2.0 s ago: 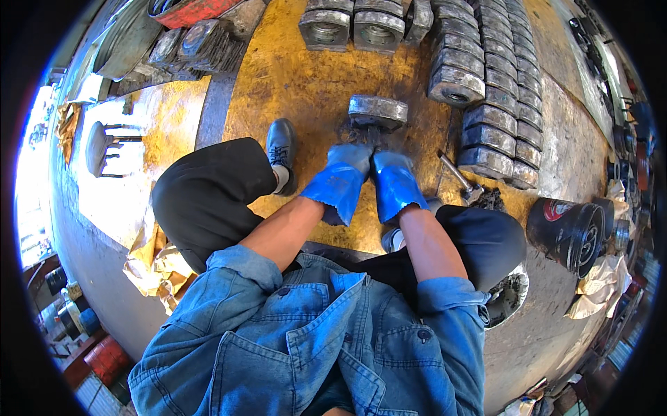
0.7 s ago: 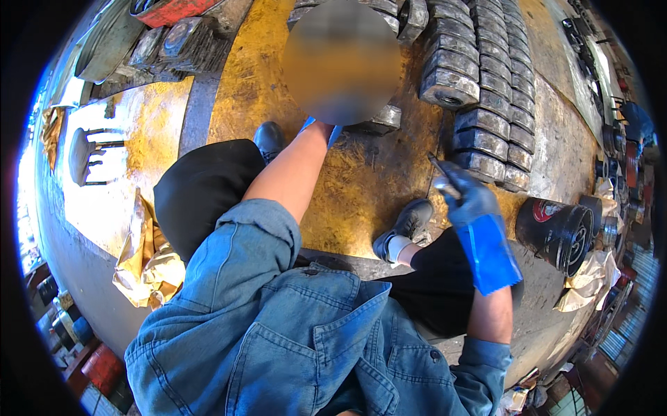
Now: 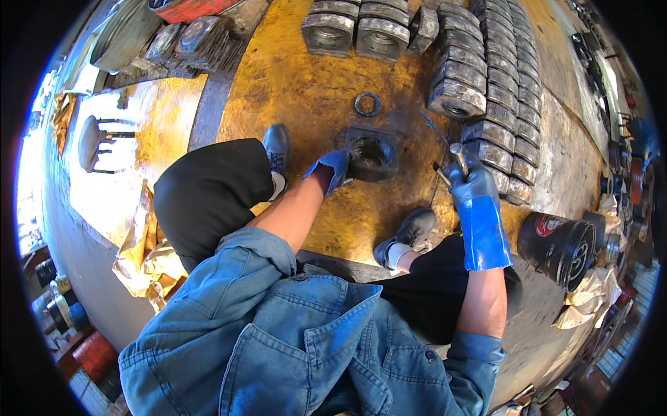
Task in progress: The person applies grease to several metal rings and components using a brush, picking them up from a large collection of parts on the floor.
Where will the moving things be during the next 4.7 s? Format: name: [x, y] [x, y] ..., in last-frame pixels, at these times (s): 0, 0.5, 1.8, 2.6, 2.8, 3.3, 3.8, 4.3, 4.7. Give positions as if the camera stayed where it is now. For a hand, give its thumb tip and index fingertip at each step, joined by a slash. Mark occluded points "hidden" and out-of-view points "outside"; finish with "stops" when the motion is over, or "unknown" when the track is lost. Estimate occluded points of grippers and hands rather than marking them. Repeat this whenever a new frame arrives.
square metal bearing housing: [370, 154] [359, 151] stops
greasy metal ring: [367, 104] [367, 104] [352, 89] outside outside [396, 29] [353, 34] [349, 45] [360, 58]
flat metal scraper with bolt: [442, 140] [441, 145] [379, 107] [495, 41] [482, 59] [455, 76] [417, 78] [411, 103] [417, 106]
left hand: [355, 154]/[359, 159] [345, 145]/[349, 144] [352, 110]/[346, 106] outside outside [361, 42]/[365, 37] [337, 39]/[343, 38] [320, 53]/[328, 47] [328, 53]/[331, 47]
right hand: [455, 172]/[456, 151] [449, 168]/[450, 158] [391, 114]/[387, 117] [523, 108]/[505, 88] [508, 117]/[494, 101] [481, 111]/[462, 101] [438, 117]/[430, 105] [427, 144]/[436, 114] [445, 148]/[444, 124]

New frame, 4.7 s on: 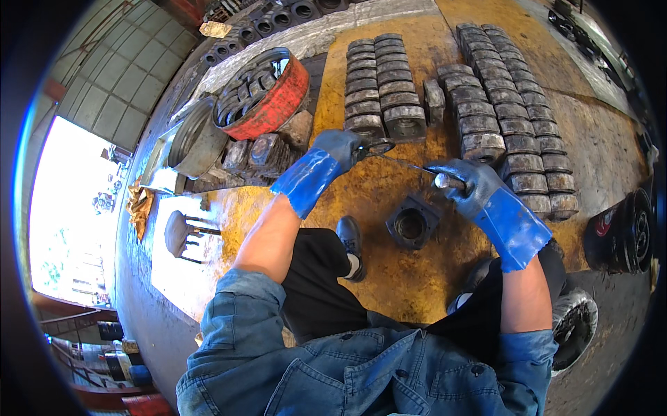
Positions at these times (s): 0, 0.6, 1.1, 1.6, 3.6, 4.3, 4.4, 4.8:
greasy metal ring: [375, 149] [356, 110] [362, 105] [381, 119] [361, 147] [359, 121] [358, 118] [359, 103]
flat metal scraper with bolt: [411, 166] [441, 132] [433, 134] [431, 136] [402, 158] [423, 140] [420, 137] [418, 137]
left hand: [359, 151]/[360, 146] [339, 121]/[346, 112] [341, 118]/[363, 117] [365, 135]/[388, 139] [351, 147]/[351, 153] [348, 128]/[347, 129] [347, 124]/[347, 124] [354, 116]/[356, 115]
right hand: [441, 187]/[433, 171] [471, 156]/[467, 145] [458, 156]/[456, 142] [458, 154]/[453, 144] [451, 200]/[437, 172] [447, 172]/[443, 150] [445, 170]/[441, 151] [439, 170]/[435, 164]

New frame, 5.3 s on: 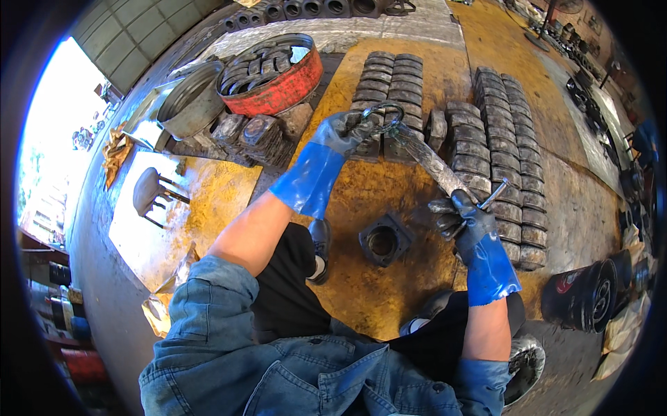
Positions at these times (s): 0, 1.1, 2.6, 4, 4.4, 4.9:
greasy metal ring: [382, 118] [376, 125] [387, 118] [378, 117] [386, 134] hidden
flat metal scraper with bolt: [431, 163] [416, 174] [432, 168] [429, 161] [431, 168] [440, 161]
left hand: [367, 128]/[369, 123] [348, 129]/[358, 125] [379, 128]/[387, 131] [368, 126]/[368, 127] [385, 149]/[384, 150] [370, 140]/[368, 135]
right hand: [457, 192]/[446, 192] [465, 192]/[443, 196] [456, 189]/[436, 182] [462, 189]/[441, 185] [450, 189]/[438, 184] [449, 183]/[442, 173]

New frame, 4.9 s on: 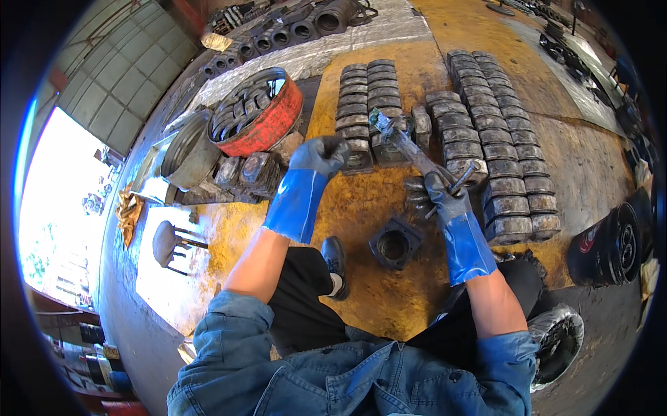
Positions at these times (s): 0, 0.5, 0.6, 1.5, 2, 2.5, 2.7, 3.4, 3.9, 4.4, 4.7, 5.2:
greasy metal ring: hidden hidden hidden [329, 141] [342, 162] [343, 170] [346, 170] [345, 161] [344, 142] [347, 128] [345, 121] [339, 112]
flat metal scraper with bolt: [415, 155] [401, 164] [402, 167] [425, 175] [382, 180] [376, 180] [376, 179] [387, 172] [401, 171] [397, 169] [396, 165] [387, 163]
left hand: [347, 153]/[345, 149] [378, 124]/[374, 118] [380, 127]/[375, 123] [326, 129]/[318, 139] [333, 160]/[334, 163] [333, 166]/[334, 163] [335, 166]/[336, 163] [337, 161]/[337, 157] [341, 143]/[338, 140] [343, 130]/[348, 128] [340, 128]/[340, 120] [332, 121]/[334, 116]
right hand: [428, 174]/[421, 166] [412, 188]/[406, 176] [411, 191]/[405, 180] [422, 197]/[420, 172] [414, 206]/[402, 183] [410, 208]/[394, 185] [410, 209]/[394, 185] [409, 197]/[408, 183] [413, 196]/[410, 195] [412, 192]/[400, 188] [417, 188]/[404, 185] [421, 187]/[402, 188]

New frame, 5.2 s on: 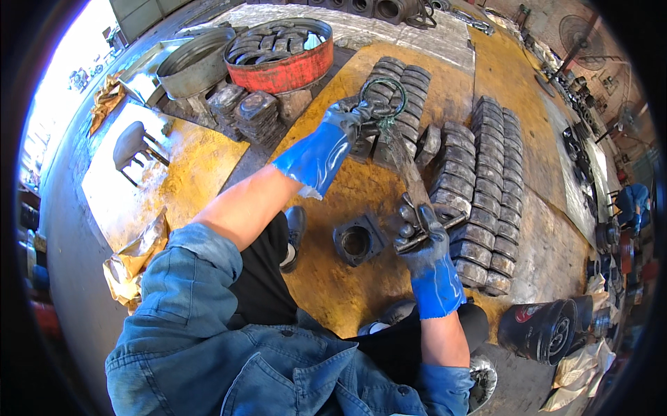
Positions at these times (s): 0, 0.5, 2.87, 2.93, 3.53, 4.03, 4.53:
greasy metal ring: [382, 99] [385, 102] [390, 143] [392, 143] [389, 139] [366, 131] [380, 146]
flat metal scraper with bolt: [407, 171] [416, 168] [425, 166] [426, 165] [545, 194] [478, 392] [461, 386]
left hand: [372, 102]/[375, 99] [360, 104]/[376, 101] [380, 141]/[382, 136] [380, 141]/[383, 137] [358, 145]/[360, 135] [324, 137]/[327, 125] [344, 141]/[353, 134]
right hand: [428, 208]/[409, 199] [434, 207]/[415, 198] [444, 203]/[425, 194] [448, 204]/[429, 193] [546, 252]/[534, 230] [469, 401]/[467, 399] [434, 386]/[437, 385]

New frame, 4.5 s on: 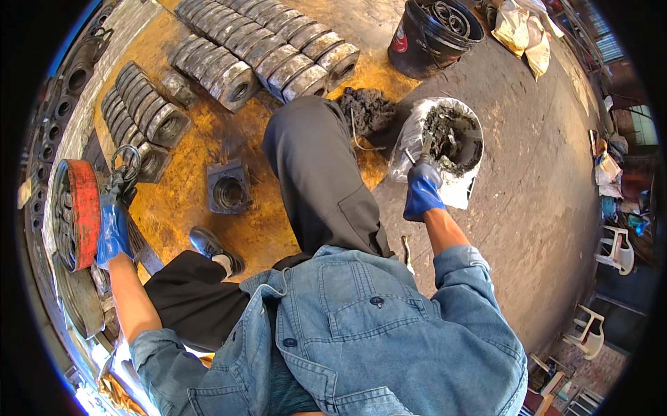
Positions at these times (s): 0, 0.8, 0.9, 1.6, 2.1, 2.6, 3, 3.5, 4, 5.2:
greasy metal ring: [126, 163] [131, 157] [131, 157] [128, 150] [111, 138] [118, 149] [139, 153] [129, 152] [142, 181] [129, 163]
flat metal scraper with bolt: [438, 140] [452, 162] [453, 164] [477, 192] [201, 43] [151, 127] [148, 128] [146, 125] [151, 167] [170, 136]
left hand: [111, 202]/[114, 187] [118, 210]/[109, 202] [118, 211]/[110, 206] [118, 212]/[111, 202] [102, 162]/[105, 150] [116, 160]/[123, 147] [133, 162]/[131, 156] [120, 160]/[127, 158] [131, 184]/[130, 177] [125, 175]/[122, 164]
right hand: [420, 168]/[423, 164] [462, 184]/[452, 181] [464, 187]/[457, 181] [484, 216]/[476, 208] [239, 38]/[224, 56] [178, 117]/[166, 133] [177, 129]/[178, 137] [182, 118]/[180, 123] [199, 155]/[173, 151] [199, 143]/[193, 139]

